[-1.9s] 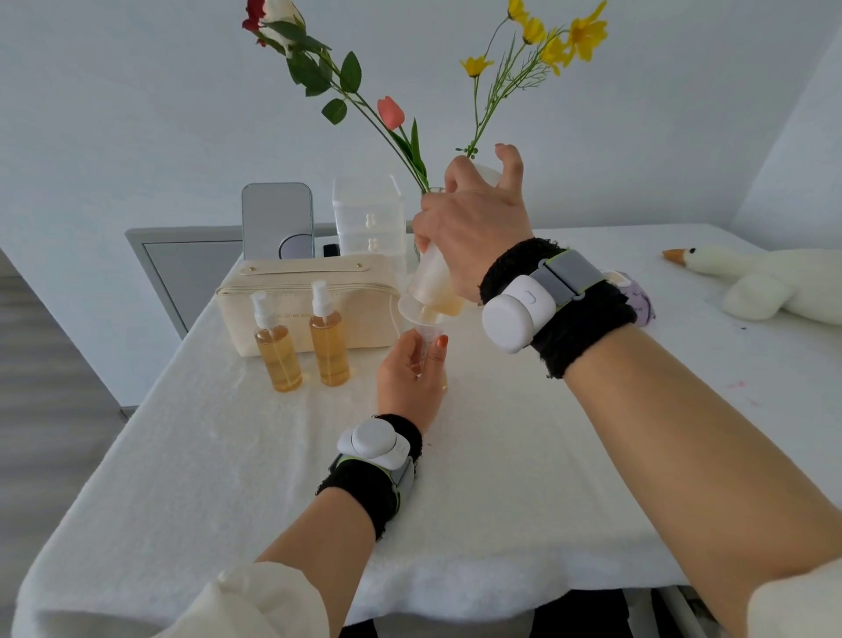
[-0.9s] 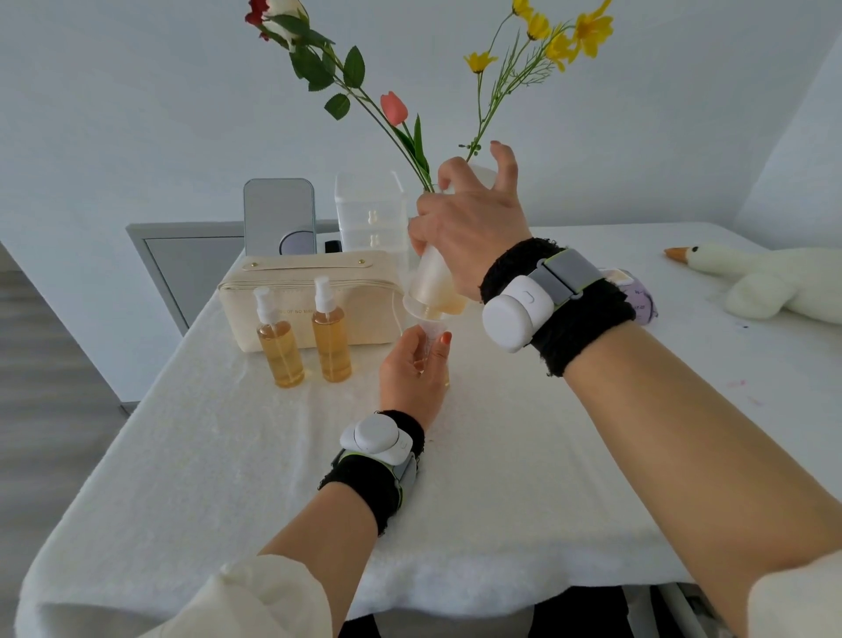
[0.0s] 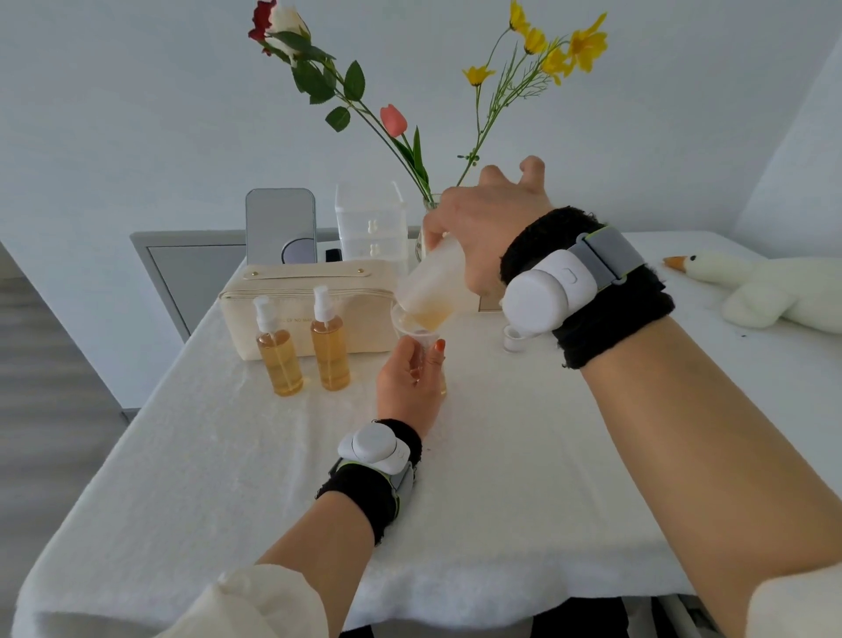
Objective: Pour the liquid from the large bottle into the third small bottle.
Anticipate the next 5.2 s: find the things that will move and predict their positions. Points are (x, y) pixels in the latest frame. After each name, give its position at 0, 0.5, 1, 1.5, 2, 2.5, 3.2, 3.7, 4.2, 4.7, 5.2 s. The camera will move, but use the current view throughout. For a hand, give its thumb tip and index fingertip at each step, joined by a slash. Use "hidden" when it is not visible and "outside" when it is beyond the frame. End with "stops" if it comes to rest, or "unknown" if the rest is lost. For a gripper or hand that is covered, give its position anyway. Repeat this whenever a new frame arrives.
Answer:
large frosted plastic bottle: (450, 267) (449, 256) (431, 250) (444, 239) (452, 233) stops
right hand: (490, 271)/(432, 252) (455, 278)/(446, 202) (397, 240)/(444, 196) (403, 238)/(433, 229) (413, 225)/(439, 229) stops

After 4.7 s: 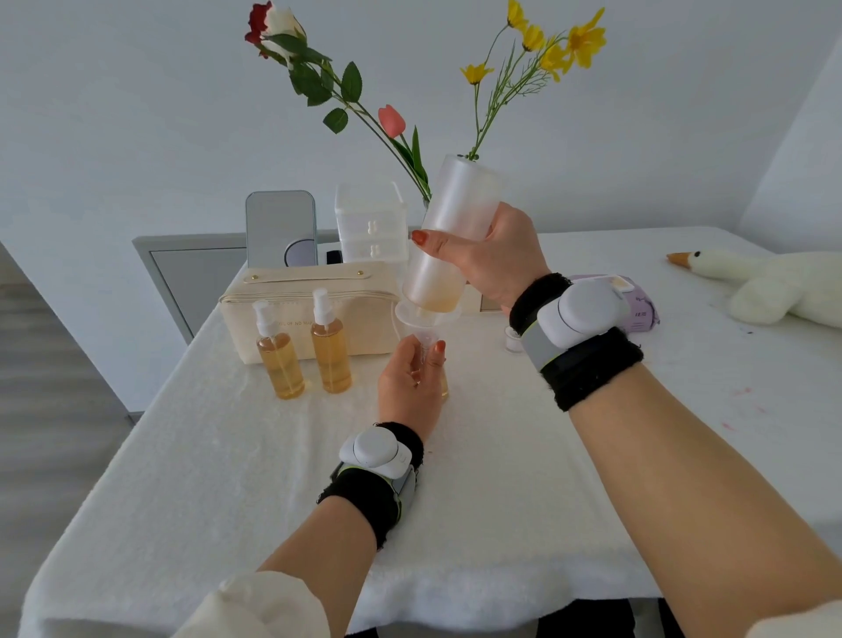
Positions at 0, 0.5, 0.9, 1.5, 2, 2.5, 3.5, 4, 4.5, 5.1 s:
large frosted plastic bottle: (451, 237) (452, 234) (454, 233) (479, 243) (474, 248) (478, 253) (485, 253) stops
right hand: (414, 230)/(440, 235) (416, 231)/(441, 230) (419, 228)/(444, 229) (439, 233)/(474, 231) (438, 233)/(468, 232) (441, 236)/(472, 239) (450, 237)/(482, 237) (453, 231)/(489, 227) (449, 232)/(487, 228) (452, 231)/(483, 230)

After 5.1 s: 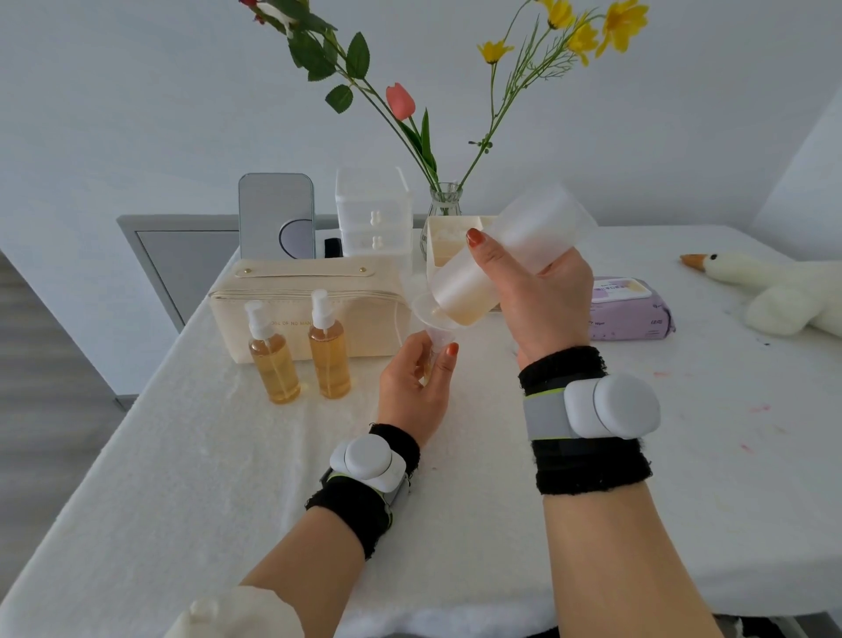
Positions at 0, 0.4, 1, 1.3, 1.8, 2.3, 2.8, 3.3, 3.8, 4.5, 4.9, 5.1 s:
large frosted plastic bottle: (508, 257) (511, 254) (513, 243) (514, 234) stops
left hand: (450, 344)/(437, 365) (451, 339)/(441, 356) (452, 333)/(438, 354) (450, 329)/(436, 349) stops
right hand: (470, 235)/(502, 232) (473, 234)/(507, 230) (475, 220)/(503, 221) (471, 215)/(506, 213) (473, 211)/(514, 211) (469, 213)/(506, 211) (470, 213)/(503, 214) (470, 214)/(503, 214) stops

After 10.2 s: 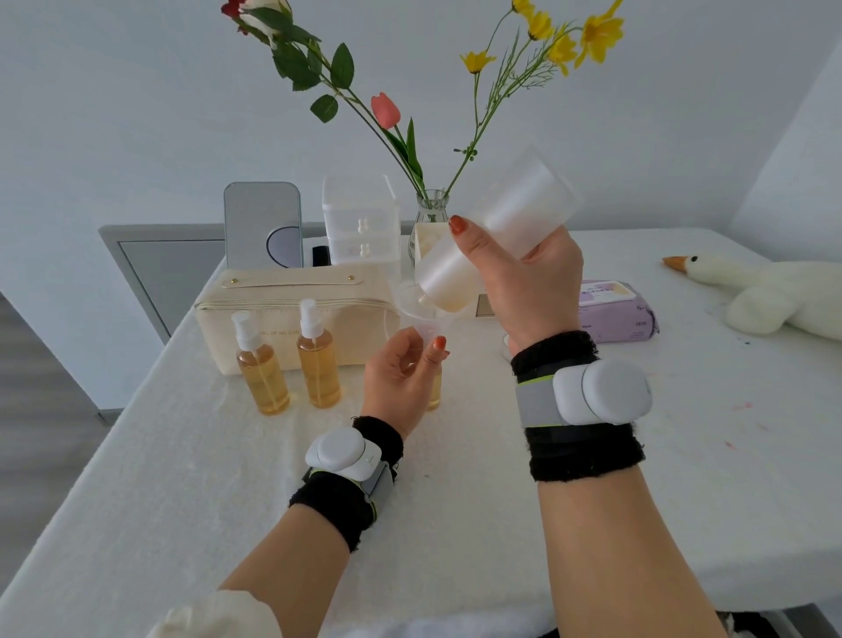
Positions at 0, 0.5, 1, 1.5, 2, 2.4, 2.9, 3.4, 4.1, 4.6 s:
large frosted plastic bottle: (493, 234) (494, 233) (494, 234) (511, 246) (517, 256) (494, 270) (500, 273) (513, 310) (504, 299) (504, 295)
right hand: (454, 220)/(491, 217) (455, 220)/(493, 215) (456, 218)/(488, 215) (488, 208)/(496, 216) (506, 223)/(513, 232) (511, 241)/(504, 251) (527, 246)/(509, 263) (515, 273)/(511, 285) (467, 304)/(510, 268) (482, 314)/(515, 259)

